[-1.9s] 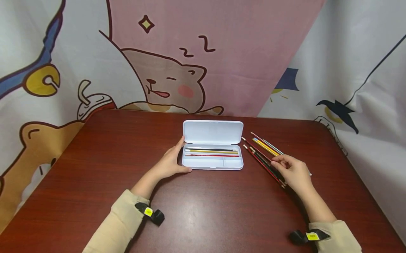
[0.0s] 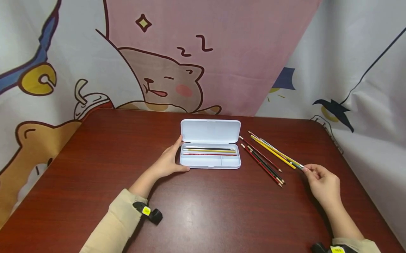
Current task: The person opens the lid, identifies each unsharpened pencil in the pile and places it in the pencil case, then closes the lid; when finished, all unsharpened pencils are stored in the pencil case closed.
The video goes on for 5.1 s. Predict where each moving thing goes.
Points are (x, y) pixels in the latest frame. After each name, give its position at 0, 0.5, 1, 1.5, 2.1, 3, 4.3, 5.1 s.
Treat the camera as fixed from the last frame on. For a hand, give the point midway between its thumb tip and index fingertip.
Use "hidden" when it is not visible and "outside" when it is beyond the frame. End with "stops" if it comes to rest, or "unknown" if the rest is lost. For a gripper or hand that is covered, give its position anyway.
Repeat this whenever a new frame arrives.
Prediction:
yellow pencil with white eraser: (278, 152) (263, 154) (236, 151) (214, 150) (211, 150) stops
yellow pencil with blue end: (273, 153) (273, 153) (273, 153) (273, 153) (273, 153) (273, 153) (273, 153) (265, 150)
right hand: (311, 169) (296, 166) (267, 157) (247, 151) (240, 152) (262, 155) (297, 167) (296, 163)

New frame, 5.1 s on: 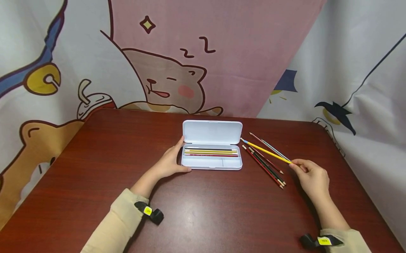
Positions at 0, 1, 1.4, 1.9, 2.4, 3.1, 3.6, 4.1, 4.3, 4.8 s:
white hinged pencil case: (212, 145) (212, 145) (212, 145) (212, 145) (212, 145) (212, 145) (212, 146) (212, 148) (212, 151) (212, 155)
yellow pencil with blue end: (266, 151) (220, 151) (212, 153) stops
right hand: (297, 164) (247, 155) (240, 154) (238, 155) (241, 142) (236, 121) (236, 127) (238, 136) (239, 141) (240, 158)

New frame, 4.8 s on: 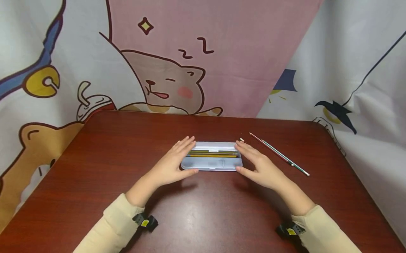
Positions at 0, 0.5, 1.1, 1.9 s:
left hand: (201, 157) (206, 171) (206, 175) unknown
right hand: (240, 158) (238, 174) unknown

